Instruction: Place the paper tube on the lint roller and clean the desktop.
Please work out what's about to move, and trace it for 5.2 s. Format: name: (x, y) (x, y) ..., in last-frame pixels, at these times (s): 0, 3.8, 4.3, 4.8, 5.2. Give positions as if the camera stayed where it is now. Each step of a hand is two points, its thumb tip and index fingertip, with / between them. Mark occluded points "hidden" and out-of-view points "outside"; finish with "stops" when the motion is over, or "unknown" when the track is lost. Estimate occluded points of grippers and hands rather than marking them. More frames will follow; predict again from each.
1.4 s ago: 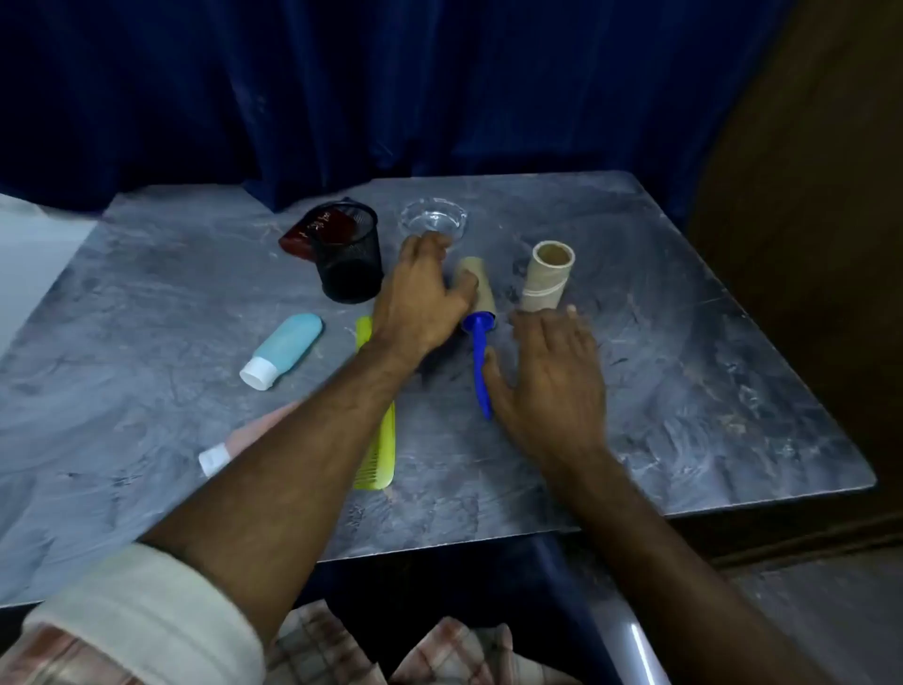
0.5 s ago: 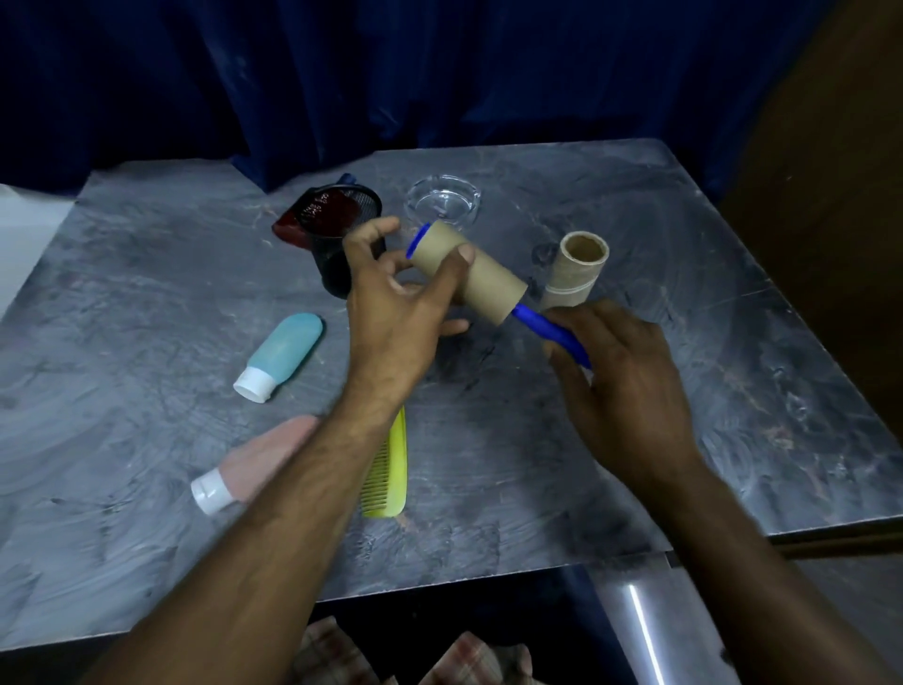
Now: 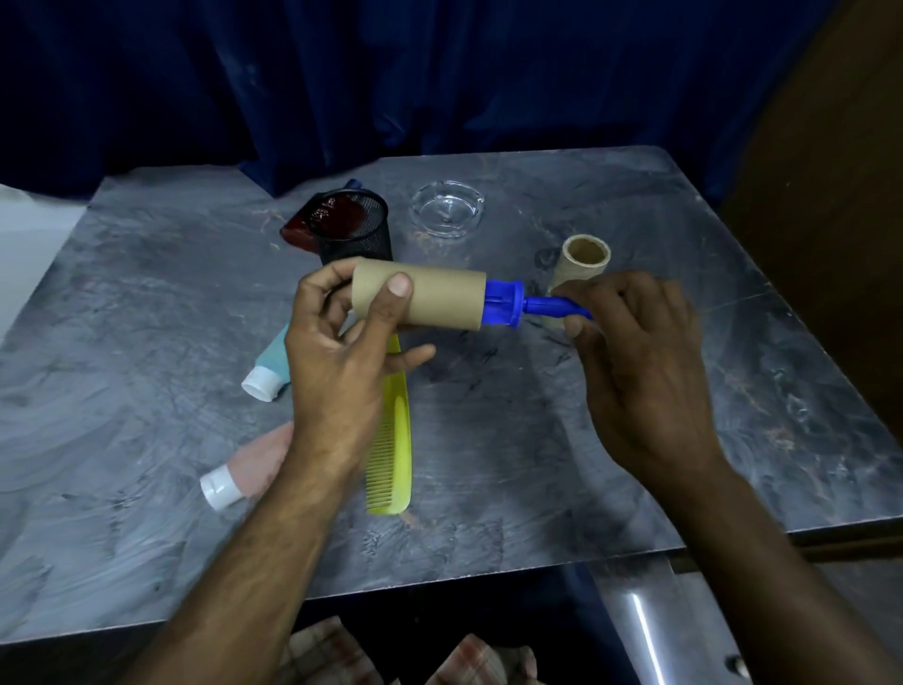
blue lint roller: (519, 304) hidden hidden hidden (553, 339)
plain brown cardboard tube: (420, 297) outside hidden hidden hidden

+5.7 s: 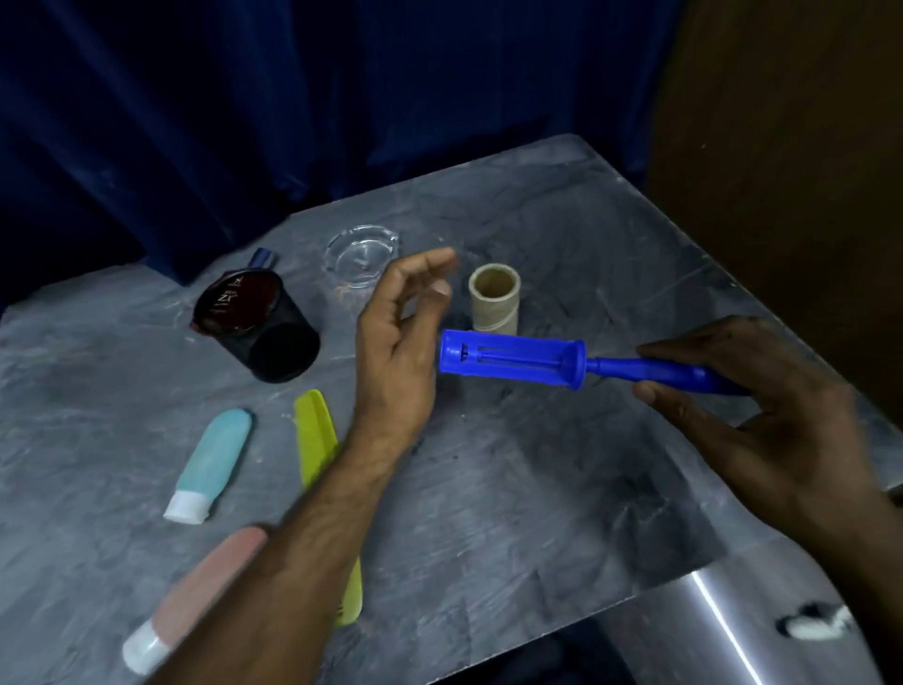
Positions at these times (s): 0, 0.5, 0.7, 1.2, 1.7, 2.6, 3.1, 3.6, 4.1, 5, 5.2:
blue lint roller: (584, 364) (647, 350) (643, 344) (568, 354) (522, 365) (482, 365) (482, 337) (458, 354) (453, 363) (710, 292) (718, 291)
paper tube with white stripe: (495, 302) (488, 314) (448, 313) (354, 355) (316, 377) (388, 374) (433, 297) (427, 323) (427, 327) (695, 254) (705, 255)
left hand: (440, 287)/(449, 262) (494, 305)/(479, 281) (414, 288)/(410, 286) (270, 354)/(307, 337) (209, 388)/(256, 354) (311, 393)/(322, 364) (388, 421)/(377, 382) (443, 418)/(369, 310) (448, 425)/(374, 310) stops
right hand: (652, 396)/(650, 354) (711, 383)/(707, 342) (704, 377)/(705, 338) (622, 381)/(620, 344) (575, 386)/(574, 347) (507, 377)/(500, 349) (514, 362)/(515, 359) (470, 370)/(494, 342) (474, 400)/(498, 375) (713, 301)/(737, 310) (719, 303)/(747, 308)

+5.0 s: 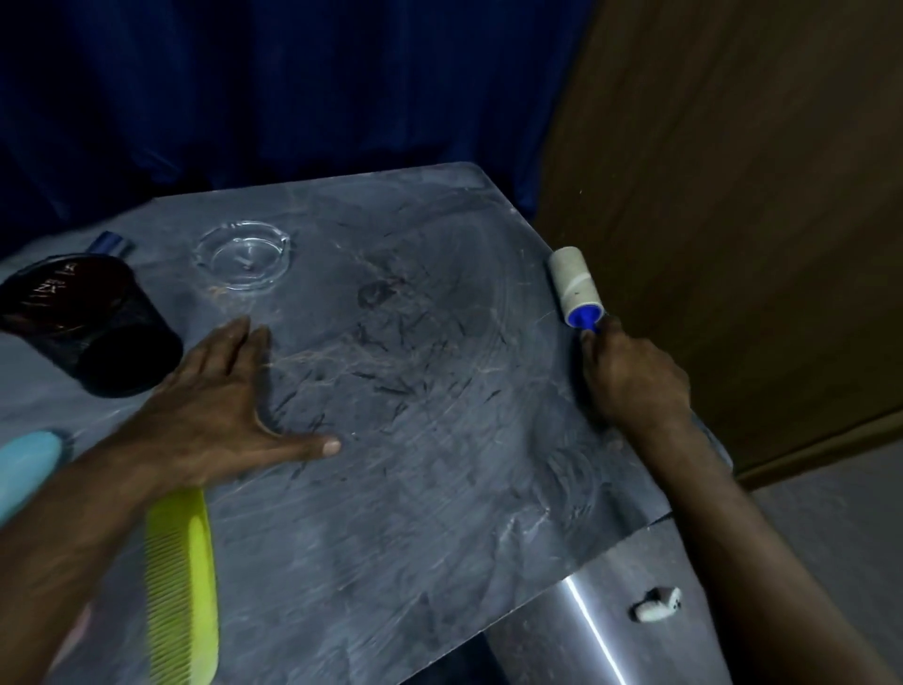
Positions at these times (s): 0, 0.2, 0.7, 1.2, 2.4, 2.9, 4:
blue lint roller: (586, 318) (592, 318) (473, 322) (333, 365) (578, 309) (513, 310) (311, 365)
paper tube with white stripe: (574, 284) (582, 285) (455, 288) (305, 326) (567, 279) (498, 278) (282, 328)
right hand: (588, 326)/(605, 335) (592, 328)/(613, 334) (473, 340)/(493, 328) (339, 384)/(358, 346) (578, 323)/(600, 337) (512, 322)/(529, 329) (312, 386)/(337, 350)

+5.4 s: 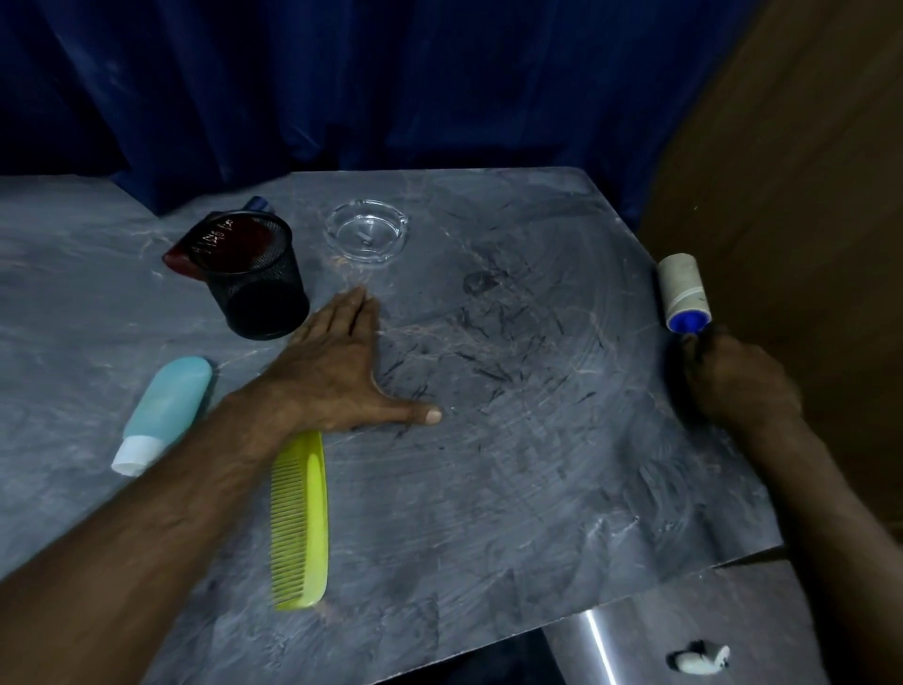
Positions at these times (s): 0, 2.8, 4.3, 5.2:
blue lint roller: (689, 323) (607, 306) (536, 307) (662, 311)
paper tube with white stripe: (683, 290) (595, 272) (522, 271) (653, 279)
right hand: (684, 336)/(703, 348) (608, 321)/(612, 322) (534, 316)/(547, 308) (657, 324)/(675, 336)

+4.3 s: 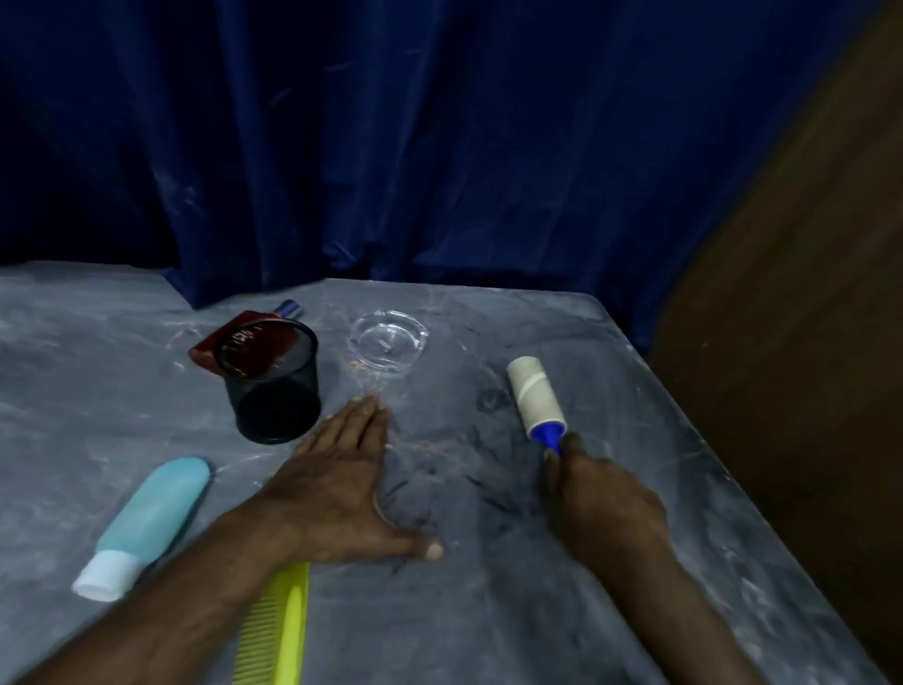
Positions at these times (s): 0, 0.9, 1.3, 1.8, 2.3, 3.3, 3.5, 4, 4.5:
blue lint roller: (549, 434) (679, 450) (595, 434) (462, 442) (445, 447) (686, 452) (714, 461) (659, 446) (559, 432)
paper tube with white stripe: (536, 395) (669, 416) (580, 397) (446, 402) (428, 407) (676, 417) (704, 426) (650, 410) (545, 394)
right hand: (548, 445)/(560, 435) (675, 464)/(694, 478) (593, 450)/(613, 441) (464, 459)/(482, 429) (444, 462)/(464, 436) (685, 465)/(703, 478) (711, 469)/(725, 490) (659, 461)/(670, 471) (556, 445)/(571, 438)

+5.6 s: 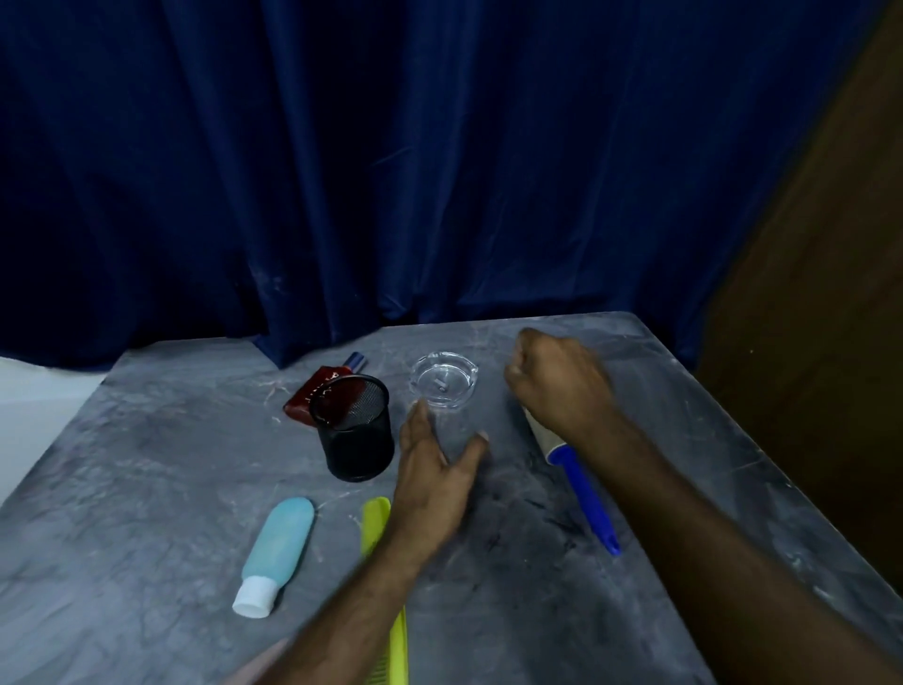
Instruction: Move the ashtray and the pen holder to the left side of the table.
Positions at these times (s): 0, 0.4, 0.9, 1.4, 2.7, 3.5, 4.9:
clear glass ashtray: (443, 379) (443, 378) (458, 363) (430, 315) (125, 481) (97, 484) (97, 484)
black mesh pen holder: (353, 428) (353, 428) (353, 428) (353, 428) (353, 428) (353, 428) (215, 452)
left hand: (479, 431)/(419, 392) (462, 391)/(422, 392) (476, 389)/(435, 363) (463, 384)/(393, 322) (63, 515)/(77, 482) (70, 495)/(69, 460) (226, 484)/(184, 436)
right hand: (516, 364)/(527, 367) (468, 363)/(477, 353) (485, 353)/(494, 347) (470, 306)/(476, 307) (181, 471)/(192, 463) (168, 444)/(194, 447) (250, 468)/(253, 416)

